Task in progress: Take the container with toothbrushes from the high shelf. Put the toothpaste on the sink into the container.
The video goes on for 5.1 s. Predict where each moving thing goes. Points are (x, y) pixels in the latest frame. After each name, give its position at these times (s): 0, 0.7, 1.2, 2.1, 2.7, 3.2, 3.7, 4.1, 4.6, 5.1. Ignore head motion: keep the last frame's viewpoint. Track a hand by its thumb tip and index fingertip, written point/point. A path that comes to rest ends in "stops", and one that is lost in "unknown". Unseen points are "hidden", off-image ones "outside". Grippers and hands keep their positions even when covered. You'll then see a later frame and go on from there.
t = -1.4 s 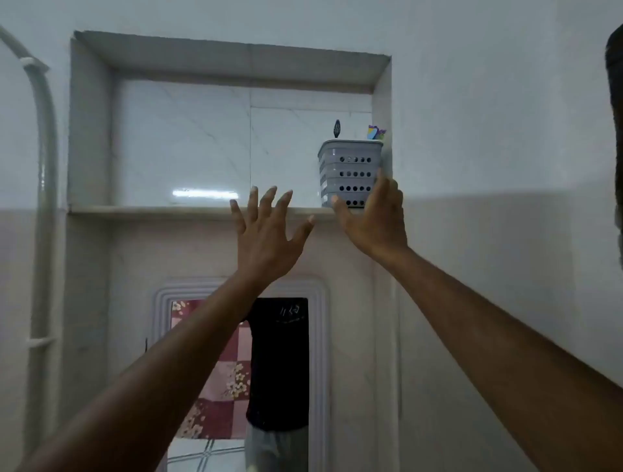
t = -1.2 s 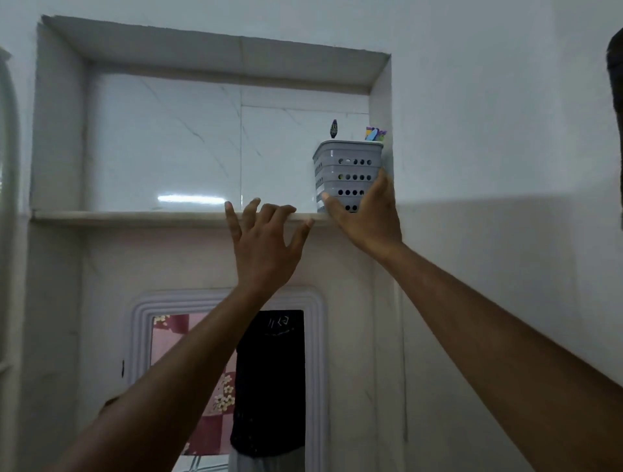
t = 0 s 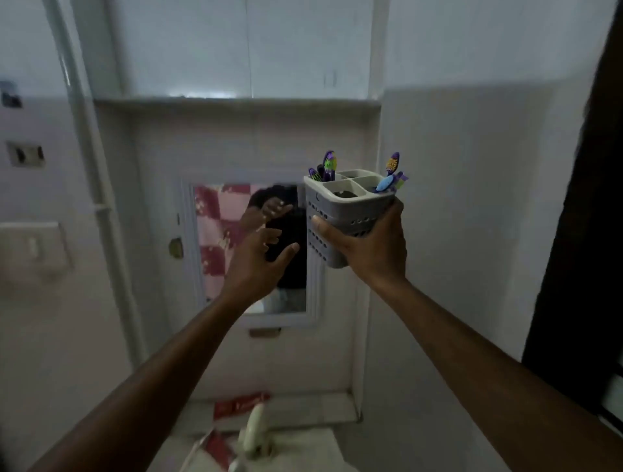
gray perforated toothbrush container: (349, 216) (310, 338) (306, 377) (311, 374) (320, 370) (317, 370) (312, 370) (313, 370) (313, 370) (318, 371)
red toothpaste tube with white cap: (220, 452) (220, 452) (234, 380) (305, 315) (322, 342) (313, 344) (308, 344) (308, 343) (313, 340) (317, 343)
red Closeup toothpaste tube: (239, 405) (239, 405) (239, 405) (239, 405) (239, 405) (239, 405) (243, 318) (243, 297) (277, 280) (299, 322)
left hand: (297, 246)/(280, 233) (244, 358)/(243, 356) (227, 399)/(241, 387) (297, 335)/(304, 324) (295, 324)/(295, 325) (256, 349)/(255, 352) (246, 365)/(241, 351) (257, 332)/(257, 339) (291, 305)/(291, 316) (298, 351)/(299, 354)
right hand: (313, 222)/(378, 192) (287, 346)/(333, 329) (285, 383)/(328, 366) (290, 389)/(330, 378) (299, 383)/(335, 371) (298, 387)/(331, 373) (292, 386)/(329, 369) (292, 387)/(327, 371) (291, 384)/(328, 372) (294, 384)/(333, 371)

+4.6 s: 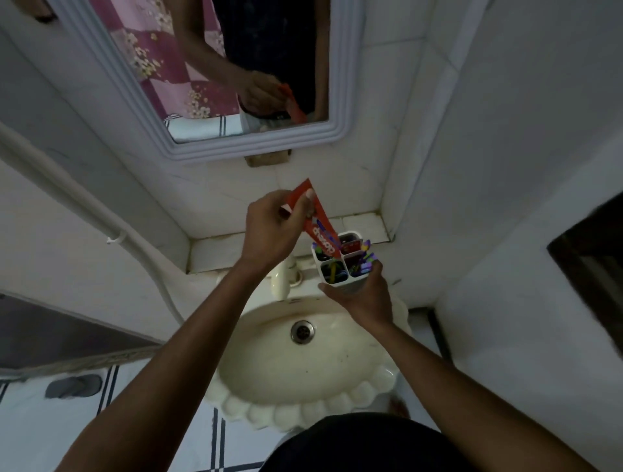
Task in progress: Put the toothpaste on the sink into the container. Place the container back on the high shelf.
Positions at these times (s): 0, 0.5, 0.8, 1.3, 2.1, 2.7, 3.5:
gray perforated toothbrush container: (342, 263) (348, 263) (347, 263) (345, 266) (353, 225) outside hidden
red toothpaste tube with white cap: (350, 245) (351, 250) (349, 248) (348, 250) (364, 189) outside hidden
red Closeup toothpaste tube: (316, 220) (338, 267) (337, 269) (332, 269) (333, 204) outside hidden
left hand: (307, 194)/(308, 207) (322, 248)/(322, 249) (328, 250)/(321, 260) (321, 252)/(320, 257) (296, 205)/(286, 189) outside unknown
right hand: (318, 286)/(359, 261) (322, 287)/(364, 258) (320, 285)/(362, 256) (315, 288)/(363, 259) (327, 232)/(379, 199) outside unknown

